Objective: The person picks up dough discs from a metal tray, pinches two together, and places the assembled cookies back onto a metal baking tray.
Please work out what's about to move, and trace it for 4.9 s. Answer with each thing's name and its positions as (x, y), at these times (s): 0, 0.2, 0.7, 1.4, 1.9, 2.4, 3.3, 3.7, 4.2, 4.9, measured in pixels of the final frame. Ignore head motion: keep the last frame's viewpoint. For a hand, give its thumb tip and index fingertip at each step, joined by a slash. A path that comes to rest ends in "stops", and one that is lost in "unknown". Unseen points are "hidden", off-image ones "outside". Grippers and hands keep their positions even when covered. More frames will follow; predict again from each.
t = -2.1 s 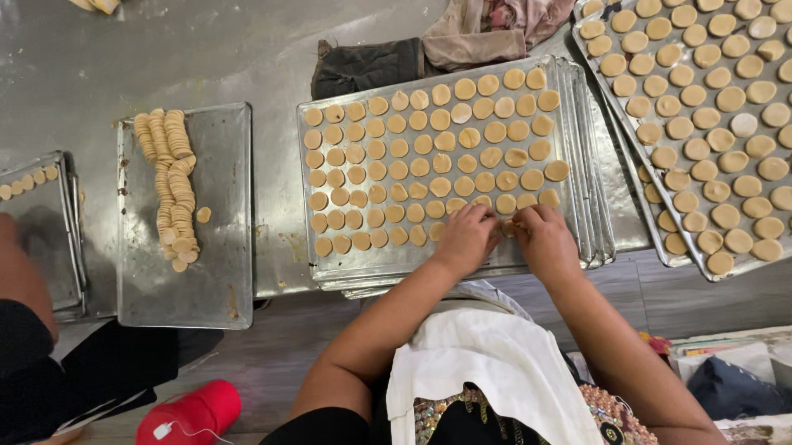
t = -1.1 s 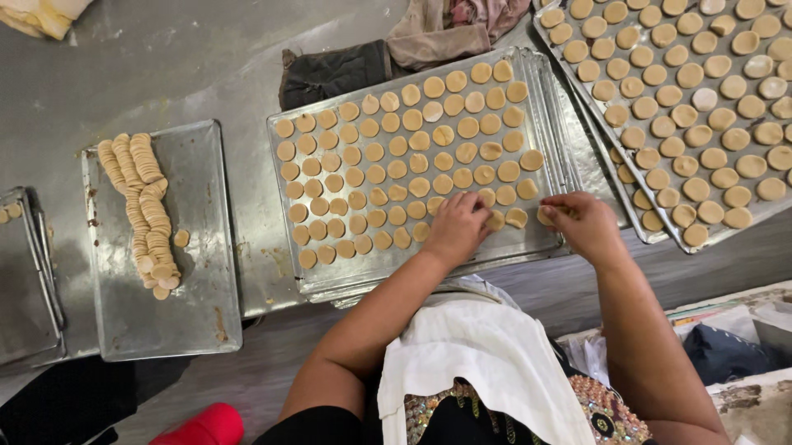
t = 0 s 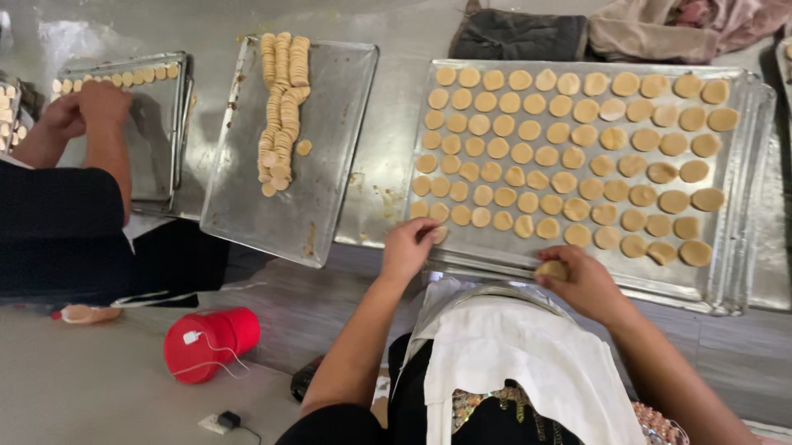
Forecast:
round dough disc: (437, 234) (420, 240) (426, 237) hidden hidden hidden (422, 232) stops
round dough disc: (551, 269) (498, 257) (446, 238) (441, 237) (442, 234) stops
small stack of dough discs: hidden hidden hidden hidden hidden (278, 175) (279, 178) (283, 167) (456, 231) (471, 240)
left hand: (439, 233)/(438, 224) (417, 237)/(415, 229) (422, 236)/(423, 227) (429, 239)/(436, 231) (436, 245)/(438, 234) (439, 245)/(437, 237) (294, 176)/(282, 147) (310, 176)/(299, 156) (483, 244)/(476, 228) (496, 243)/(492, 248)
right hand: (539, 277)/(543, 257) (483, 265)/(488, 249) (450, 243)/(448, 227) (450, 244)/(443, 233) (460, 244)/(461, 235) (485, 243)/(482, 231) (486, 245)/(493, 228) (467, 242)/(472, 224) (492, 243)/(493, 228) (504, 259)/(506, 250)

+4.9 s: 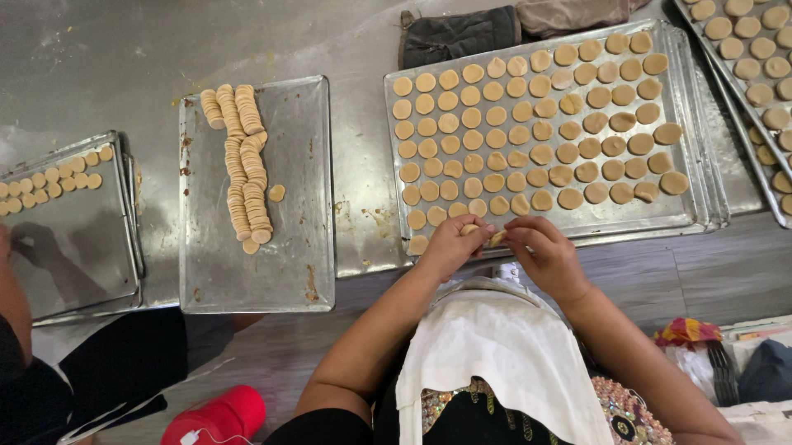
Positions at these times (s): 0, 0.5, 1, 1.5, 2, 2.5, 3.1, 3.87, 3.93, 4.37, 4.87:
small stack of dough discs: (480, 232) (487, 230) (502, 220) (512, 224) (529, 213) hidden hidden hidden hidden hidden hidden
round dough disc: hidden (504, 232) (522, 220) hidden hidden hidden hidden hidden hidden hidden hidden
round dough disc: hidden hidden hidden hidden hidden hidden (582, 217) (562, 221) (562, 222) (574, 221) (588, 220)
round dough disc: hidden hidden hidden hidden (566, 216) (591, 220) (594, 216) (590, 228) (589, 227) (589, 219) (611, 217)
left hand: (493, 230)/(490, 237) (496, 227)/(495, 231) (504, 213)/(502, 208) (506, 209)/(522, 210) (526, 207)/(536, 195) (561, 214)/(563, 204) (588, 224)/(586, 214) (569, 216)/(569, 204) (567, 217)/(568, 205) (569, 221)/(573, 217) (320, 215)/(320, 206)
right hand: (509, 242)/(509, 233) (513, 247)/(512, 244) (532, 221)/(531, 212) (521, 234)/(526, 214) (569, 223)/(574, 204) (598, 226)/(605, 209) (602, 232)/(610, 217) (606, 229)/(614, 219) (603, 228)/(610, 218) (606, 216)/(611, 204) (511, 227)/(513, 212)

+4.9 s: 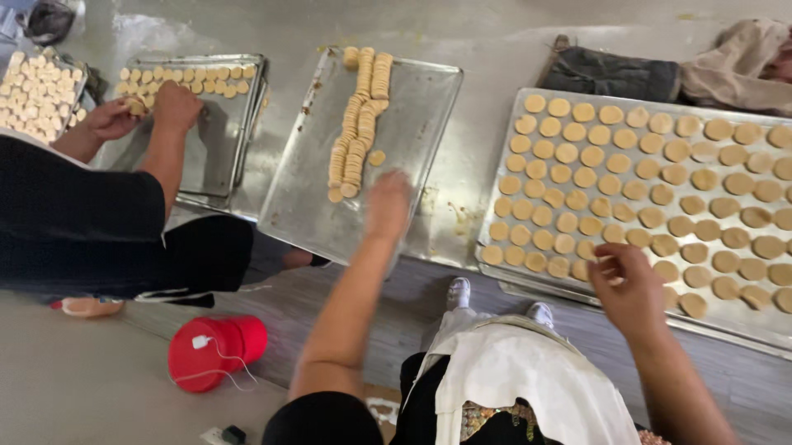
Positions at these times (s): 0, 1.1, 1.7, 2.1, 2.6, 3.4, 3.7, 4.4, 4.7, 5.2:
handful of dough discs: (350, 184) (564, 248) (766, 330) outside outside outside outside outside outside outside
round dough disc: hidden hidden (683, 288) (724, 302) (721, 301) stops
round dough disc: hidden hidden hidden hidden hidden hidden hidden (735, 345) (787, 326) (787, 321)
round dough disc: hidden hidden hidden hidden (771, 315) (732, 301) (741, 299) (738, 342) (736, 314) hidden
left hand: (404, 188)/(406, 180) (559, 273)/(554, 231) (694, 291)/(702, 281) (757, 308)/(781, 293) (757, 321)/(775, 302) (723, 302)/(733, 291) (733, 302)/(738, 283) (728, 344)/(730, 336) (731, 314)/(731, 309) (679, 281)/(675, 282)
right hand: (590, 267)/(598, 253) (554, 266)/(571, 235) (748, 324)/(737, 304) (786, 340)/(775, 323) (787, 332)/(785, 322) (770, 326)/(777, 312) (789, 315)/outside (746, 357)/(747, 344) outside outside

